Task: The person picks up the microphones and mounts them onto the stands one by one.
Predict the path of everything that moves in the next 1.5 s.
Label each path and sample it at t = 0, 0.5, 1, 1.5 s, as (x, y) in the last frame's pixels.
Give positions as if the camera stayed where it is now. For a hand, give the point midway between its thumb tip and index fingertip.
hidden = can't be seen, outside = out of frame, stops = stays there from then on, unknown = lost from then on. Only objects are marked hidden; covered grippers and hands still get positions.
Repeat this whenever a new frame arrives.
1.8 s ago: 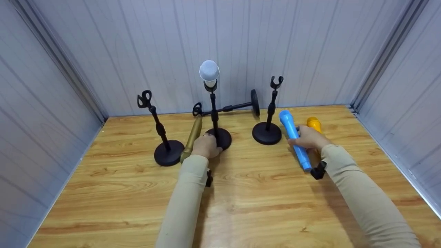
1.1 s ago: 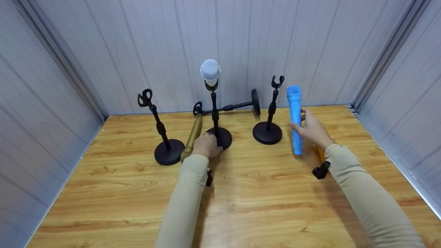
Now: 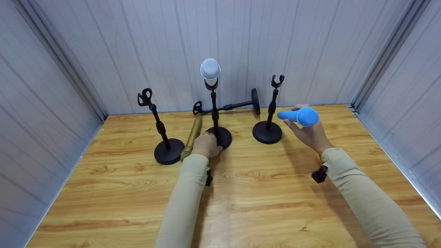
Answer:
blue microphone: (299, 116) (298, 119) (299, 121) (307, 133)
left hand: (216, 140) (215, 140) (231, 138) (231, 106)
right hand: (286, 115) (286, 119) (288, 120) (292, 130)

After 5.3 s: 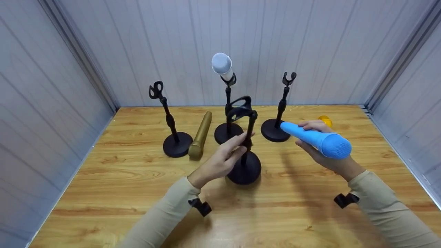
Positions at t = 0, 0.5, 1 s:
black microphone stand: (247, 141) (256, 144) (257, 140)
left hand: (247, 138) (255, 141) (260, 141)

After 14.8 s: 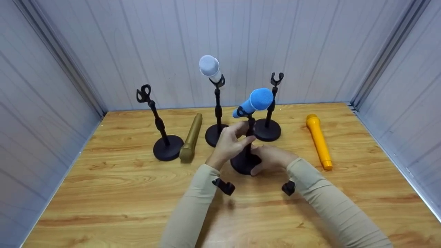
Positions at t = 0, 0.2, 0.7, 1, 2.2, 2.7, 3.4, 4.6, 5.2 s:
blue microphone: (254, 103) (254, 103) (254, 103) (254, 103) (253, 102) (252, 102) (252, 102) (251, 82) (250, 79)
black microphone stand: (249, 138) (249, 138) (250, 138) (249, 138) (248, 136) (248, 136) (248, 136) (247, 117) (247, 114)
left hand: (253, 131) (253, 130) (253, 131) (253, 131) (251, 132) (240, 157) (241, 164) (240, 142) (240, 138)
right hand: (246, 162) (247, 162) (247, 162) (246, 163) (244, 160) (244, 160) (244, 159) (244, 139) (244, 136)

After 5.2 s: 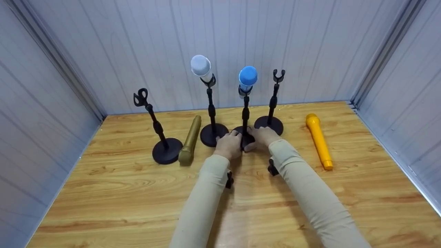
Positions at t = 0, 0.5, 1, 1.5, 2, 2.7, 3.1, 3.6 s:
orange microphone: (319, 141) (319, 141) (319, 141) (319, 141) (315, 142) (316, 141) (316, 140) (313, 125)
left hand: (239, 140) (240, 140) (241, 140) (241, 140) (241, 140) (241, 139) (244, 143) (270, 131)
right hand: (243, 137) (247, 138) (272, 127) (312, 127) (313, 139) (313, 139) (311, 135) (309, 119)

